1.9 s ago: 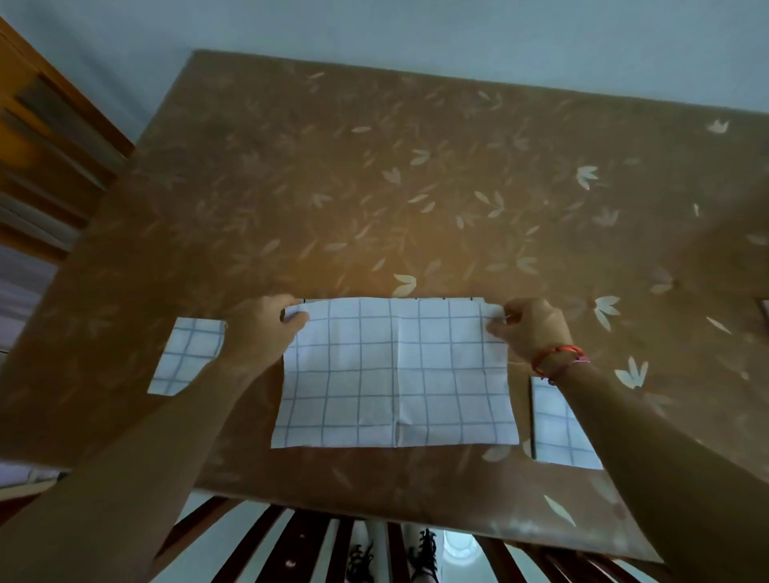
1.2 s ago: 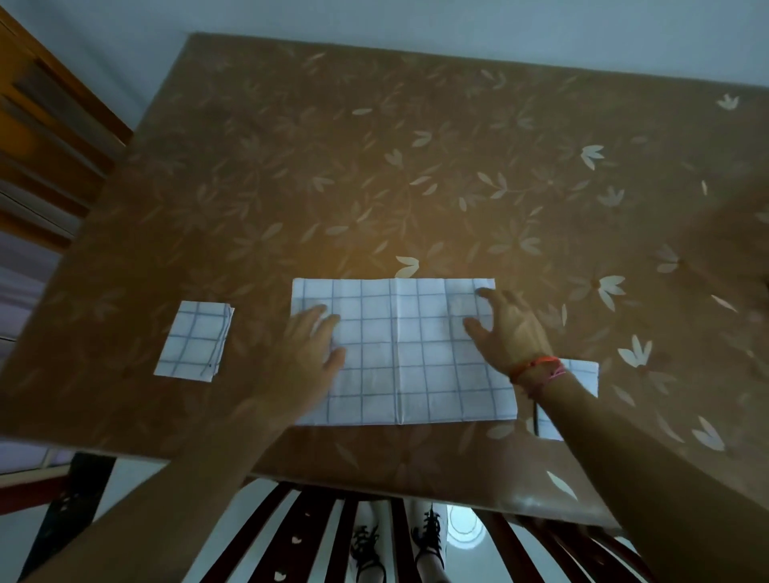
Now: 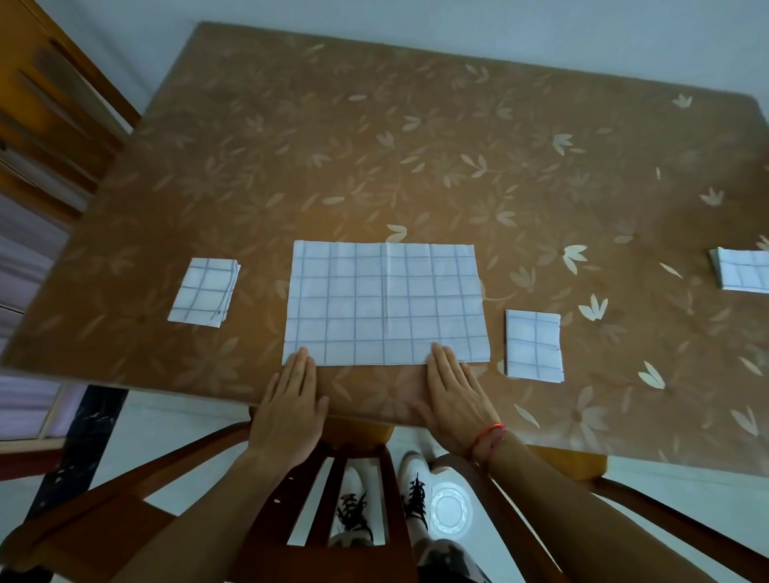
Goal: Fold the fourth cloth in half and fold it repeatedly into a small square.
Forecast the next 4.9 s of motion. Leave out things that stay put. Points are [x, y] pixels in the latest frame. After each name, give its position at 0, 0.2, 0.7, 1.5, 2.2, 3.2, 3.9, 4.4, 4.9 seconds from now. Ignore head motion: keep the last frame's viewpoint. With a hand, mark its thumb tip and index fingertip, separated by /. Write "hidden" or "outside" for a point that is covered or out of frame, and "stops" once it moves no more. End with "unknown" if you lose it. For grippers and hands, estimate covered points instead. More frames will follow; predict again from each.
white checked cloth: [386, 302] [386, 302] [386, 302] [385, 302] [381, 306] [379, 330] [382, 337] [385, 342] [378, 336]
left hand: [324, 392]/[308, 356] [312, 396]/[295, 359] [321, 389]/[300, 353] [333, 380]/[318, 344] [337, 377]/[318, 333] [368, 397]/[392, 367] unknown
right hand: [416, 396]/[435, 357] [446, 393]/[467, 351] [475, 431]/[488, 407] [465, 319]/[472, 325] [460, 339]/[471, 331] [487, 368]/[476, 343] unknown

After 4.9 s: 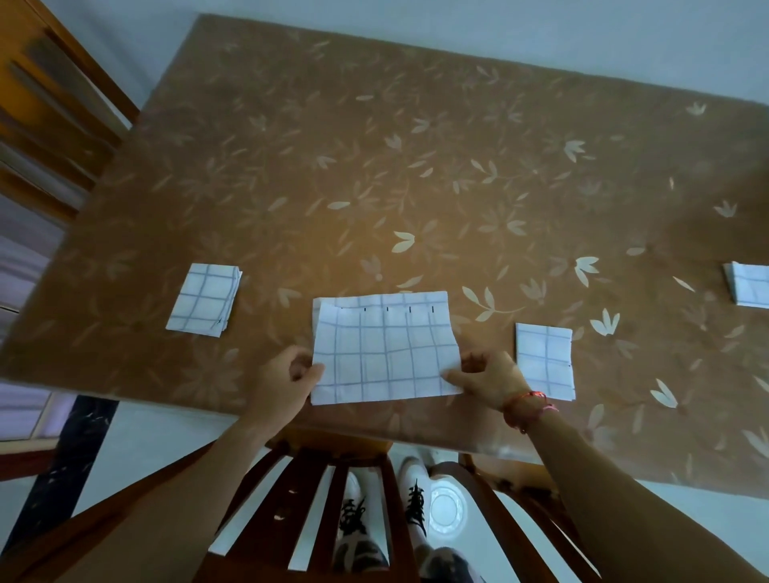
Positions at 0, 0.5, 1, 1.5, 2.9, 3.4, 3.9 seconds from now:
white checked cloth: [384, 350] [381, 356] [396, 366] stops
left hand: [321, 364]/[321, 361] [310, 371]/[307, 359] [327, 374]/[325, 356] [328, 383]/[326, 372] [368, 462]/[365, 413] [355, 459]/[350, 406] [357, 459]/[348, 408]
right hand: [441, 373]/[450, 374] [442, 395]/[448, 390] [448, 412]/[468, 415] [456, 406]/[470, 419] [373, 480]/[380, 416] [374, 483]/[384, 414] [444, 492]/[468, 438]

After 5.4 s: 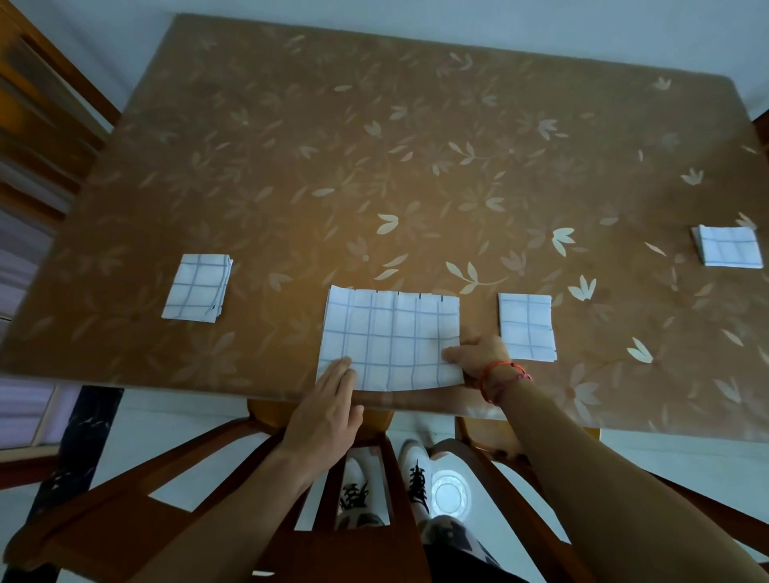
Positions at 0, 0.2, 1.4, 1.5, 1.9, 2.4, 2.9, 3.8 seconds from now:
white checked cloth: [392, 339] [392, 331] [396, 313] [395, 313] [395, 292] [390, 287] stops
left hand: [360, 398]/[356, 367] [368, 399]/[358, 358] [347, 351]/[354, 329] [343, 348]/[349, 325] [344, 312]/[344, 318] [346, 301]/[344, 286] [350, 306]/[340, 281] [349, 306]/[342, 275]

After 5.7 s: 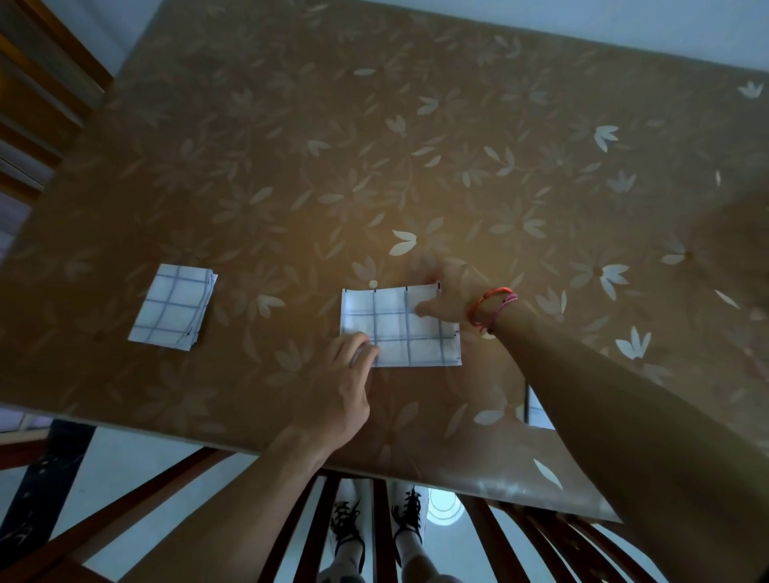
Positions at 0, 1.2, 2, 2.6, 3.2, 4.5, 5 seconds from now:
white checked cloth: [400, 327] [395, 337] [405, 377] [398, 377] [400, 358] stops
left hand: [355, 381]/[376, 352] [337, 380]/[359, 360] [363, 416]/[370, 397] [360, 400]/[360, 391] [360, 361]/[357, 339] [363, 360]/[366, 328] [365, 362]/[367, 327]
right hand: [421, 310]/[426, 291] [426, 311]/[429, 294] [430, 430]/[426, 398] [443, 406]/[436, 408] [429, 355]/[432, 356] [351, 402]/[382, 347] [398, 400]/[430, 355]

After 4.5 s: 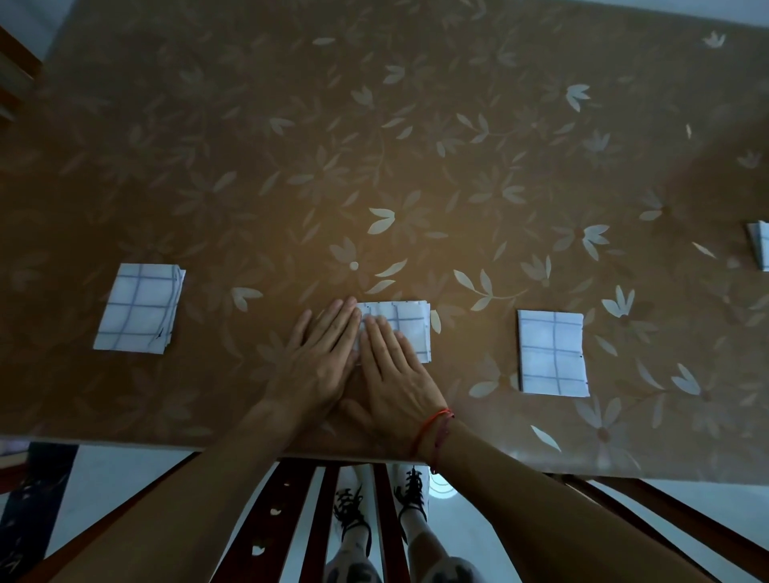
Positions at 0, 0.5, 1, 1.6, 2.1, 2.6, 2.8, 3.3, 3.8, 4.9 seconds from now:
white checked cloth: [394, 329] [394, 329] [394, 329] [394, 329] [398, 335] [389, 336] [296, 319] outside hidden hidden
left hand: [351, 345]/[351, 312] [353, 347]/[352, 310] [353, 348]/[353, 312] [358, 344]/[358, 314] [363, 323]/[373, 291] [341, 308]/[322, 263] [250, 326]/[230, 295] outside unknown
right hand: [343, 390]/[369, 330] [391, 382]/[420, 333] [384, 368]/[412, 320] [397, 350]/[417, 307] [424, 316]/[421, 287] [427, 297]/[435, 309] [362, 280]/[371, 296] outside outside unknown

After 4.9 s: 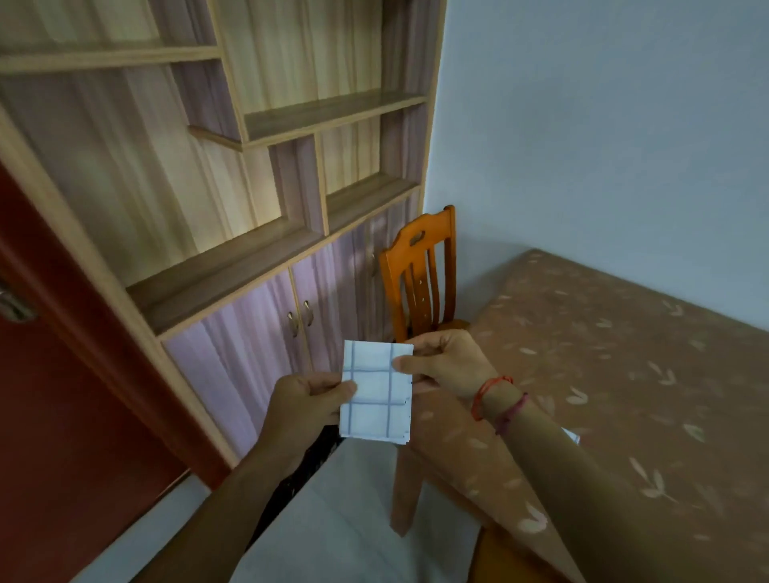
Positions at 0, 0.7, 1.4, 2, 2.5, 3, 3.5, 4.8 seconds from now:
white checked cloth: [376, 391] [472, 300] [532, 286] [553, 300] [567, 306] stops
left hand: [352, 387]/[353, 383] [471, 283]/[476, 284] [513, 275]/[511, 274] [534, 291]/[532, 290] [548, 297]/[547, 294] [552, 298]/[549, 298] [554, 305]/[565, 299] [547, 305]/[554, 303]
right hand: [400, 363]/[396, 357] [488, 284]/[494, 284] [552, 297]/[556, 300] [573, 307]/[577, 308] [586, 315]/[587, 315] [590, 313]/[590, 317] [564, 307]/[570, 300] [567, 320]/[579, 323]

